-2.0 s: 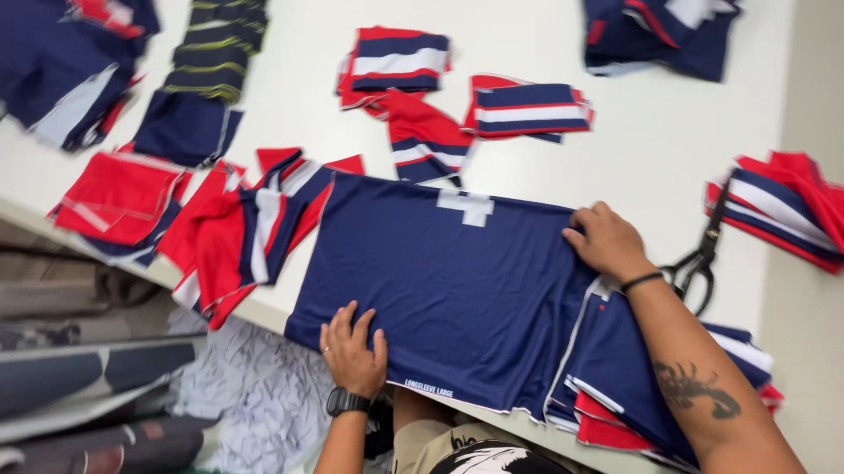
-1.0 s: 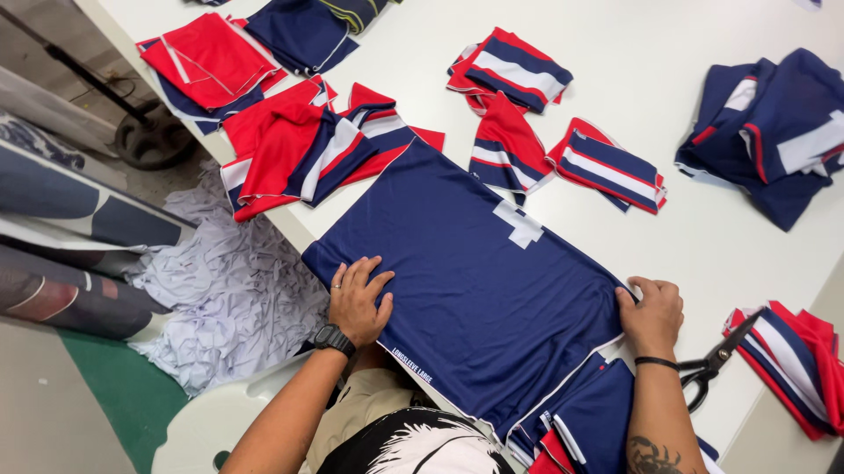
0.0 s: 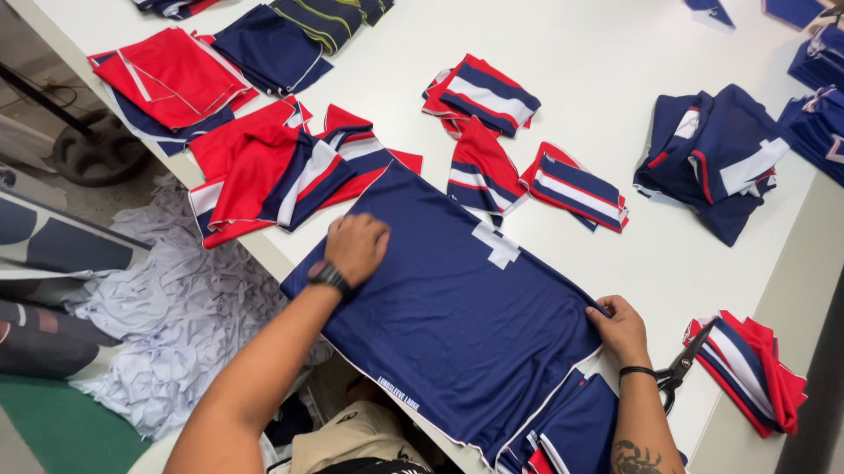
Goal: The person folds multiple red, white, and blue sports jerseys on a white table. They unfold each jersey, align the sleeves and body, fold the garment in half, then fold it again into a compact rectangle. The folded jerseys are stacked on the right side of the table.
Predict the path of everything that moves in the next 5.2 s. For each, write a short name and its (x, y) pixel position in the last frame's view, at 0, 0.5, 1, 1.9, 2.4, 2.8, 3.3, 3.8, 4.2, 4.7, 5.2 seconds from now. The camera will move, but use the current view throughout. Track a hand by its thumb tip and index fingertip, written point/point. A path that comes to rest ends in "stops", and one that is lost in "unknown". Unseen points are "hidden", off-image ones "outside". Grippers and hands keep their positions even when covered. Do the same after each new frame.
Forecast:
navy jersey panel with white number: (446, 305) (447, 316) (454, 324) (469, 311) (473, 304) (477, 304) (478, 305) (474, 308) (479, 335) (473, 321) (501, 307)
red sleeve piece with navy and white stripes: (483, 171) (483, 171) (483, 171) (483, 171) (483, 171) (483, 171) (483, 171) (483, 171) (523, 162) (426, 130) (426, 130)
loose heap of red striped fabric pieces: (277, 171) (277, 171) (277, 171) (277, 171) (277, 171) (277, 171) (277, 171) (277, 171) (277, 171) (301, 173) (303, 176)
left hand: (387, 237)/(386, 232) (414, 174)/(415, 171) (413, 189)/(412, 185) (432, 170)/(429, 169) (438, 164)/(430, 167) (440, 161)/(432, 165) (439, 163)/(434, 166) (439, 168)/(430, 165) (502, 200)/(503, 172) (392, 160)/(392, 147) (371, 298)/(370, 269)
right hand: (589, 309)/(596, 307) (600, 324)/(611, 323) (621, 331)/(631, 334) (629, 331)/(637, 334) (629, 325)/(634, 329) (633, 326)/(638, 329) (631, 326)/(634, 329) (630, 328)/(633, 331) (636, 332)/(638, 336) (635, 331)/(637, 335) (663, 345)/(667, 348)

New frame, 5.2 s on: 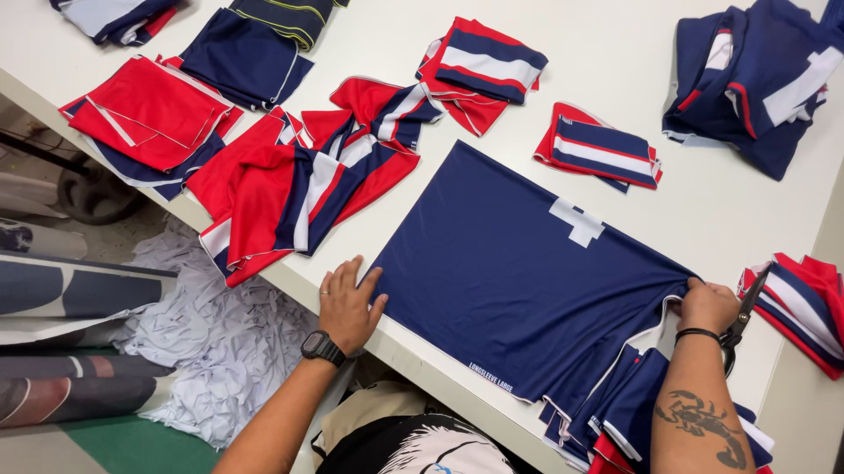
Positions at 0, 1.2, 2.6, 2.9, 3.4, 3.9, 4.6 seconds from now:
navy jersey panel with white number: (517, 276) (518, 287) (517, 272) (530, 272) (515, 287) (575, 233) (521, 226)
left hand: (384, 297)/(377, 268) (387, 307)/(377, 289) unknown
right hand: (690, 281)/(694, 283) (691, 292)/(692, 297) (703, 281)/(705, 286) (696, 282)/(698, 288) (696, 285)/(702, 290) (818, 274)/(829, 270) (625, 367)/(621, 359)

